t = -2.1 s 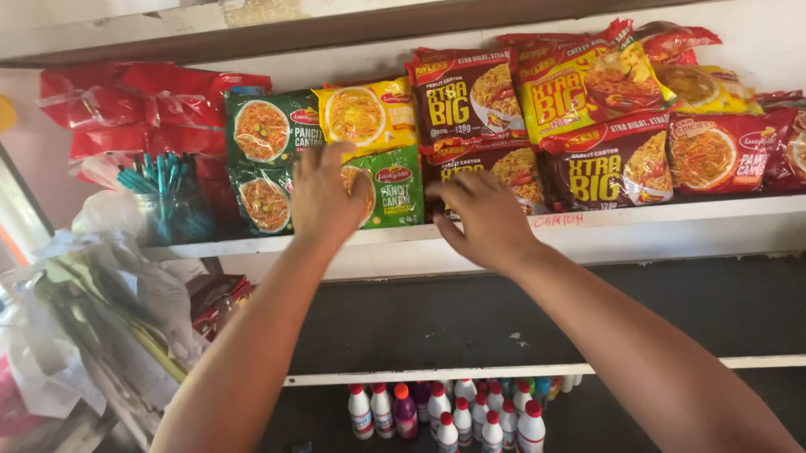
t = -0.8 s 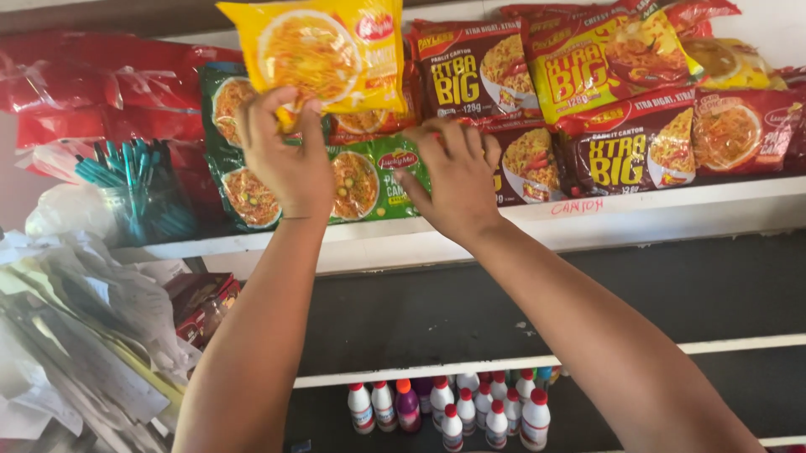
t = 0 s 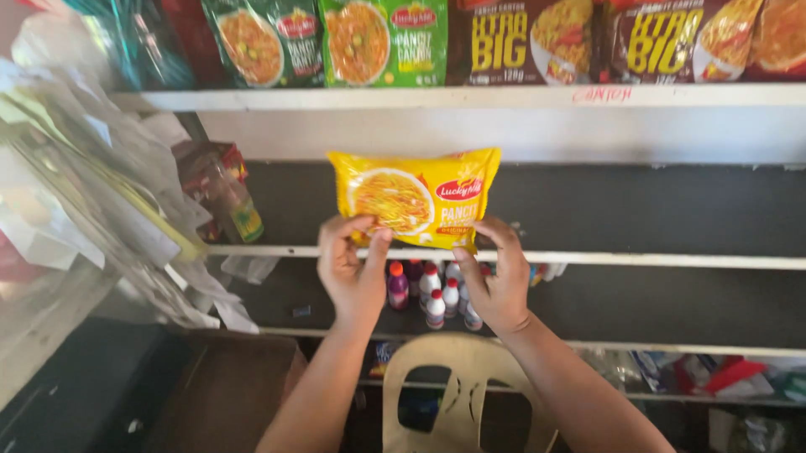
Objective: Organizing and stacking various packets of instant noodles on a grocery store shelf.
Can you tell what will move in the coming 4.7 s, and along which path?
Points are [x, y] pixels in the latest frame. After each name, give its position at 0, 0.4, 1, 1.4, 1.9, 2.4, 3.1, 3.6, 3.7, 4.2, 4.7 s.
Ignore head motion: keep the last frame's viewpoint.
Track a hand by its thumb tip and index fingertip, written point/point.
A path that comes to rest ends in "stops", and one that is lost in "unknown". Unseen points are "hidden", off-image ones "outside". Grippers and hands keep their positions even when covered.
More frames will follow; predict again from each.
yellow Lucky Me noodle packet: [416, 198] [438, 249] [445, 226] [443, 221] [455, 247] stops
light green Lucky Me noodle packet: [384, 40] [384, 40] [384, 40] [384, 40] [384, 40] [377, 26] [426, 29] [501, 213] [504, 222] [522, 227] [524, 222]
left hand: [386, 234]/[368, 223] [415, 271]/[406, 262] [416, 242]/[415, 228] [414, 232]/[409, 222] [385, 215]/[385, 207] [335, 69]/[290, 27] [376, 86]/[331, 41] [465, 243]/[444, 216] [471, 251]/[451, 226] [497, 255]/[486, 238] [506, 241]/[493, 221]
right hand: [458, 250]/[480, 223] [472, 282]/[477, 266] [473, 245]/[481, 229] [473, 239]/[480, 228] [472, 229]/[474, 208] [418, 107]/[417, 39] [447, 132]/[475, 61] [508, 262]/[528, 227] [514, 267]/[530, 234] [533, 261]/[534, 236] [535, 243]/[533, 228]

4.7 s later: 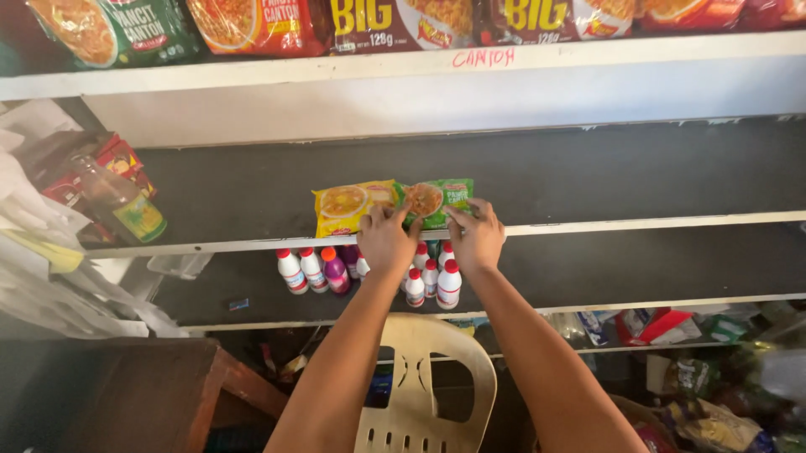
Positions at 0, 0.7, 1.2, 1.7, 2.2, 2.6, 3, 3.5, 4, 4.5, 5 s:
light green Lucky Me noodle packet: [436, 201] [434, 229] stops
maroon Xtra Big noodle packet: outside outside outside outside outside outside [234, 13] [432, 209] [516, 198] [499, 205] [445, 205]
left hand: [420, 222]/[406, 202] [385, 123]/[377, 91] outside outside outside outside [186, 78]/[153, 45] [400, 232]/[386, 220] [503, 238]/[465, 193] [485, 230]/[444, 190] [424, 234]/[401, 215]
right hand: [450, 222]/[446, 207] [420, 138]/[416, 113] outside outside outside outside [377, 99]/[431, 17] [461, 253]/[494, 220] [539, 229]/[565, 196] [511, 227]/[531, 200] [463, 228]/[475, 198]

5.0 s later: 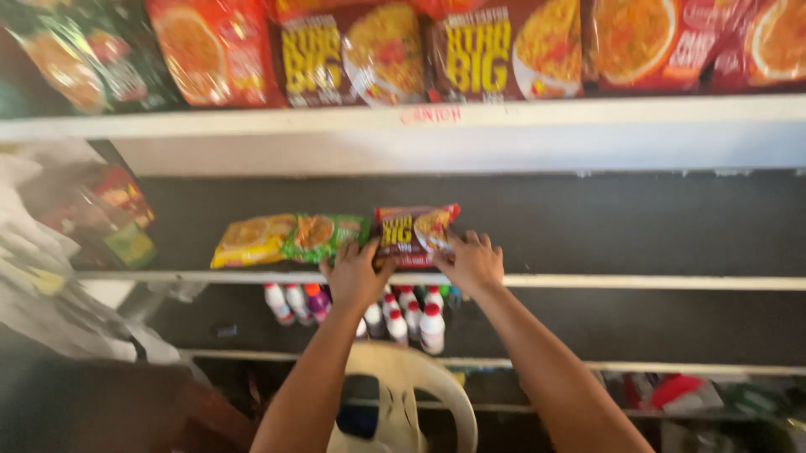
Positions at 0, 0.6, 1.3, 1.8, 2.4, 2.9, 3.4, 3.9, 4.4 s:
maroon Xtra Big noodle packet: [416, 234] [345, 251] stops
maroon Xtra Big noodle packet: [350, 53] [350, 53] [317, 55] [256, 33] [350, 208] [423, 220] [397, 212] [398, 212] [387, 226]
left hand: [394, 261]/[375, 241] [323, 170]/[300, 134] [294, 82]/[218, 14] [230, 77]/[153, 23] [317, 244]/[289, 239] [392, 251]/[382, 215] [367, 228]/[361, 214] [370, 247]/[368, 216] [332, 206]/[330, 184]
right hand: [432, 257]/[448, 229] [375, 182]/[376, 145] [310, 121]/[297, 68] [311, 138]/[300, 85] [371, 260]/[397, 220] [440, 269]/[463, 222] [417, 240]/[425, 215] [418, 237]/[426, 214] [394, 208]/[397, 183]

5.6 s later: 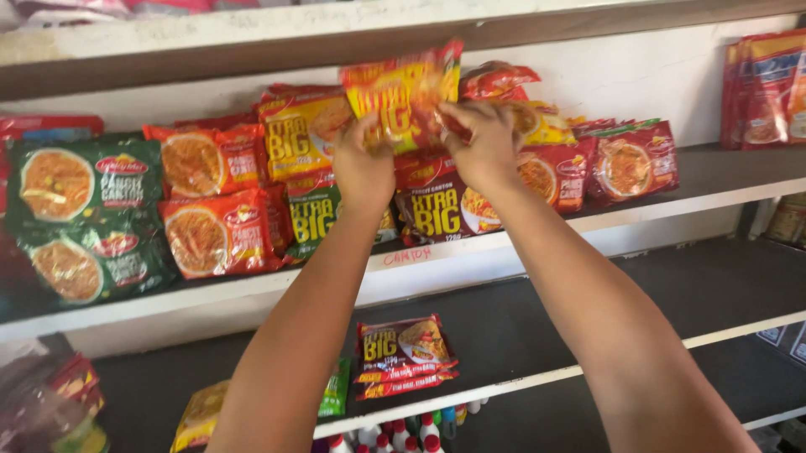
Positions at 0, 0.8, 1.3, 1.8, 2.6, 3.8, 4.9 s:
yellow and red Xtra Big noodle packet: [403, 98] [446, 285] [479, 307] [479, 318] [473, 341] stops
maroon Xtra Big noodle packet: [447, 201] [447, 201] [447, 201] [447, 201] [436, 181] [367, 325] [381, 317]
left hand: [385, 142]/[375, 119] [427, 345]/[417, 319] [477, 350]/[457, 312] [466, 350]/[460, 329] [421, 216]/[386, 197] [349, 355]/[331, 348] [337, 333]/[331, 328]
right hand: [444, 139]/[442, 107] [482, 322]/[482, 307] [510, 327]/[505, 313] [507, 325]/[497, 310] [471, 210]/[489, 171] [400, 353]/[414, 306] [409, 323]/[416, 310]

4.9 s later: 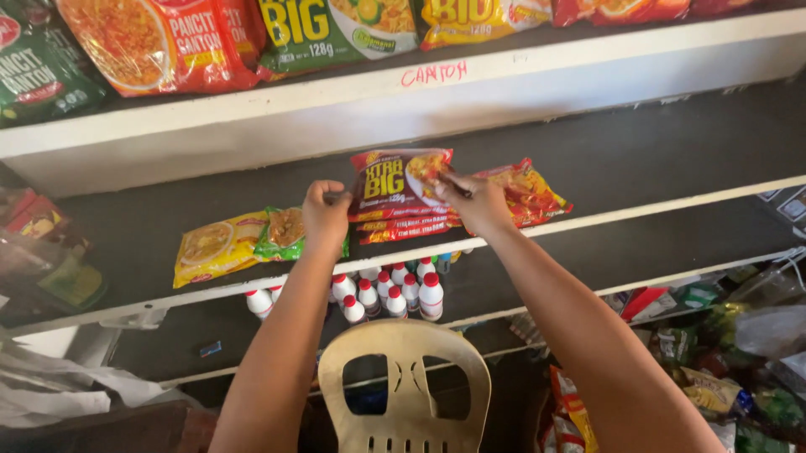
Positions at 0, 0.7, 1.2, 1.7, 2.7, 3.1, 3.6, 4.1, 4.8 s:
maroon Xtra Big noodle packet: [401, 181] [415, 208] stops
maroon Xtra Big noodle packet: outside outside outside outside outside [390, 33] [394, 222] [395, 153] [396, 166]
left hand: [349, 196]/[341, 191] [346, 169]/[338, 170] outside outside outside [316, 79]/[276, 59] [334, 232]/[334, 227] [345, 168]/[337, 157] [350, 186]/[348, 180]
right hand: [436, 190]/[443, 174] [471, 165]/[467, 133] outside outside outside [479, 145]/[515, 38] [441, 252]/[454, 207] [443, 157]/[443, 141] [446, 165]/[443, 153]

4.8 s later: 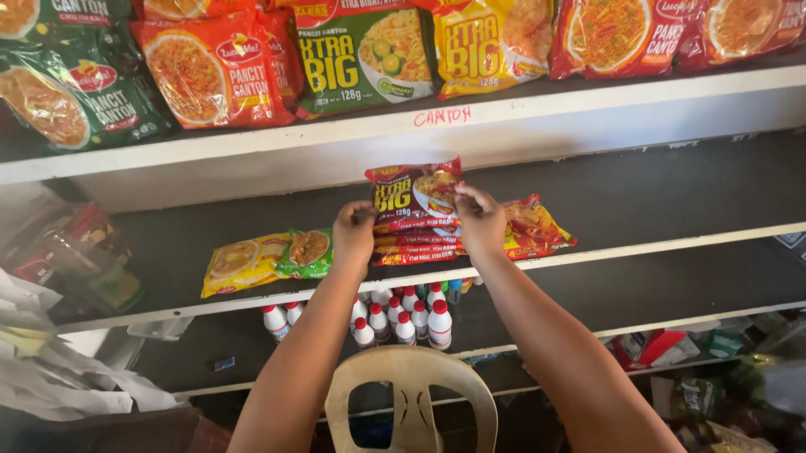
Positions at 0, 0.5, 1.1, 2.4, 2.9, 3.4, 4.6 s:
maroon Xtra Big noodle packet: [418, 257] [418, 257] [433, 282] [428, 289] [418, 275] [419, 255] [436, 250]
maroon Xtra Big noodle packet: [418, 247] [418, 247] [431, 270] [426, 278] [417, 263] [418, 243] [436, 240]
maroon Xtra Big noodle packet: [418, 235] [418, 235] [422, 254] [417, 256] [409, 242] [409, 223] [427, 217]
maroon Xtra Big noodle packet: [414, 195] [418, 199] [429, 220] [423, 240] [414, 227] [414, 208] [436, 201]
left hand: [373, 211]/[372, 206] [373, 217]/[373, 216] [409, 282]/[369, 231] [404, 274]/[372, 238] [382, 254]/[368, 218] [388, 240]/[369, 207] [422, 248]/[411, 192]
right hand: [458, 197]/[457, 187] [458, 208]/[468, 193] [451, 286]/[460, 223] [447, 272]/[446, 225] [436, 255]/[440, 211] [445, 235]/[438, 191] [433, 251]/[448, 186]

